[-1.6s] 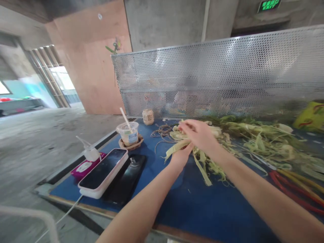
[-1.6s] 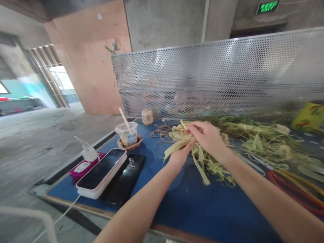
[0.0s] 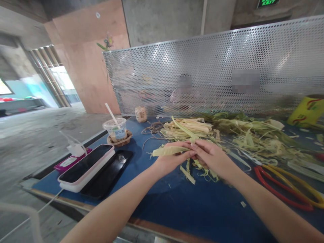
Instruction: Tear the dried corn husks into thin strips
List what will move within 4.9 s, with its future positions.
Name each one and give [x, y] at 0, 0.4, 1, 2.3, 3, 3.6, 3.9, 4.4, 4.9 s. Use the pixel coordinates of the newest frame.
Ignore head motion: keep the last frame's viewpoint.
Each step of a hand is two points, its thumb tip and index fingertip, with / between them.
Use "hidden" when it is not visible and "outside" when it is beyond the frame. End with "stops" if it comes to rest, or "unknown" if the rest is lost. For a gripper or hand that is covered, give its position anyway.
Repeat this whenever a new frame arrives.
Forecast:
pale green corn husk: [182, 148] [182, 146] [184, 143] [186, 142] [184, 143] [186, 141] [188, 142] [185, 144] [179, 142]
left hand: [196, 153]/[196, 154] [191, 148]/[191, 152] [187, 140]/[194, 148] [189, 142]/[184, 146] [188, 143]/[186, 153] [194, 154]/[187, 157] [197, 159]/[187, 162] [194, 146]/[197, 154] [185, 139]/[189, 140]
right hand: [191, 145]/[195, 154] [191, 147]/[188, 146] [196, 145]/[186, 140] [194, 145]/[193, 141] [190, 149]/[192, 152] [192, 145]/[195, 148] [193, 144]/[195, 149] [193, 147]/[184, 139] [198, 156]/[184, 143]

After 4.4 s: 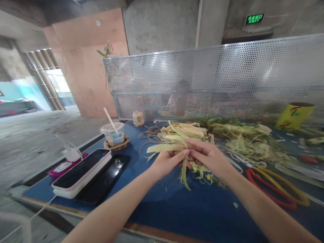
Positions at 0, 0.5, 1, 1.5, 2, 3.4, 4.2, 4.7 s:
left hand: [189, 150]/[192, 157] [181, 143]/[185, 144] [184, 147]/[185, 146] [184, 148]/[187, 146] [188, 153]/[188, 149] [188, 155]/[185, 157] [184, 151]/[182, 153] [191, 155]/[190, 158]
right hand: [188, 150]/[180, 143] [193, 159]/[180, 147] [189, 160]/[181, 159] [187, 156]/[187, 152] [188, 149]/[196, 158] [188, 152]/[195, 156] [195, 158]/[186, 155] [192, 149]/[193, 143]

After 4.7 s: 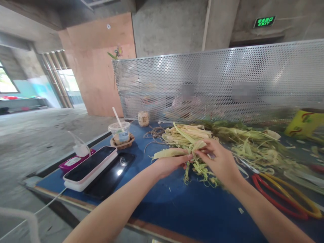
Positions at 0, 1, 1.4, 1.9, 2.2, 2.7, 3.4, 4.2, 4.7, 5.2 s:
left hand: [196, 156]/[195, 159] [194, 156]/[193, 165] [194, 156]/[191, 159] [195, 155]/[187, 157] [196, 156]/[196, 154] [195, 154]/[194, 154] [195, 155]/[194, 159] [195, 154]/[192, 160] [195, 155]/[190, 160] [195, 158]/[195, 154]
right hand: [197, 151]/[198, 144] [193, 151]/[193, 154] [197, 156]/[190, 157] [197, 155]/[186, 154] [198, 152]/[189, 149] [198, 150]/[190, 142] [205, 149]/[192, 149] [205, 161]/[206, 164] [201, 164]/[203, 167] [196, 159]/[199, 157]

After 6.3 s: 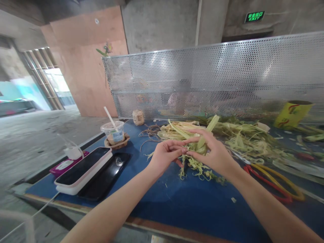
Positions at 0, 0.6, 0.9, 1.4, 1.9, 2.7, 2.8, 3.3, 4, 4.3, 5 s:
pale green corn husk: [193, 143] [192, 137] [191, 143] [182, 154] [182, 143] [182, 145] [183, 146] [183, 142] [182, 145] [182, 147] [186, 146]
left hand: [188, 150]/[186, 146] [175, 142]/[172, 136] [190, 154]/[190, 145] [182, 144]/[184, 153] [187, 145]/[189, 149] [189, 145]/[184, 149] [193, 152]/[185, 150] [186, 146]/[179, 142] [180, 137]/[183, 141] [185, 142]/[187, 135] [185, 143]/[189, 136]
right hand: [189, 152]/[189, 132] [201, 138]/[204, 121] [189, 156]/[186, 132] [185, 159]/[183, 133] [193, 147]/[186, 141] [196, 145]/[193, 146] [196, 145]/[192, 147] [191, 150]/[191, 151] [185, 152]/[183, 146] [182, 151]/[180, 152] [190, 143]/[192, 148]

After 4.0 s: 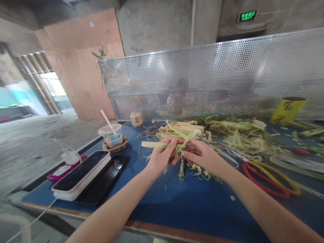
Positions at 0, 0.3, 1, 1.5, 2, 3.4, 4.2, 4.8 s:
left hand: [177, 138]/[181, 142] [182, 143]/[185, 136] [182, 144]/[187, 136] [184, 149]/[183, 149] [187, 152]/[183, 160] [183, 144]/[180, 145] [188, 155]/[182, 137] [188, 153]/[174, 134]
right hand: [182, 153]/[180, 146] [180, 151]/[178, 153] [188, 143]/[190, 148] [185, 145]/[188, 147] [192, 136]/[189, 141] [189, 148]/[188, 153] [186, 155]/[184, 156] [186, 152]/[187, 151]

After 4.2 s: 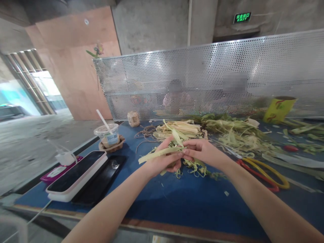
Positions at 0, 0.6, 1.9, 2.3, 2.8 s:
left hand: [184, 154]/[178, 135] [183, 152]/[170, 133] [182, 147]/[185, 150] [182, 144]/[184, 152] [183, 147]/[183, 148]
right hand: [182, 153]/[181, 155] [182, 150]/[183, 149] [183, 143]/[182, 139] [182, 146]/[182, 142] [193, 139]/[196, 124]

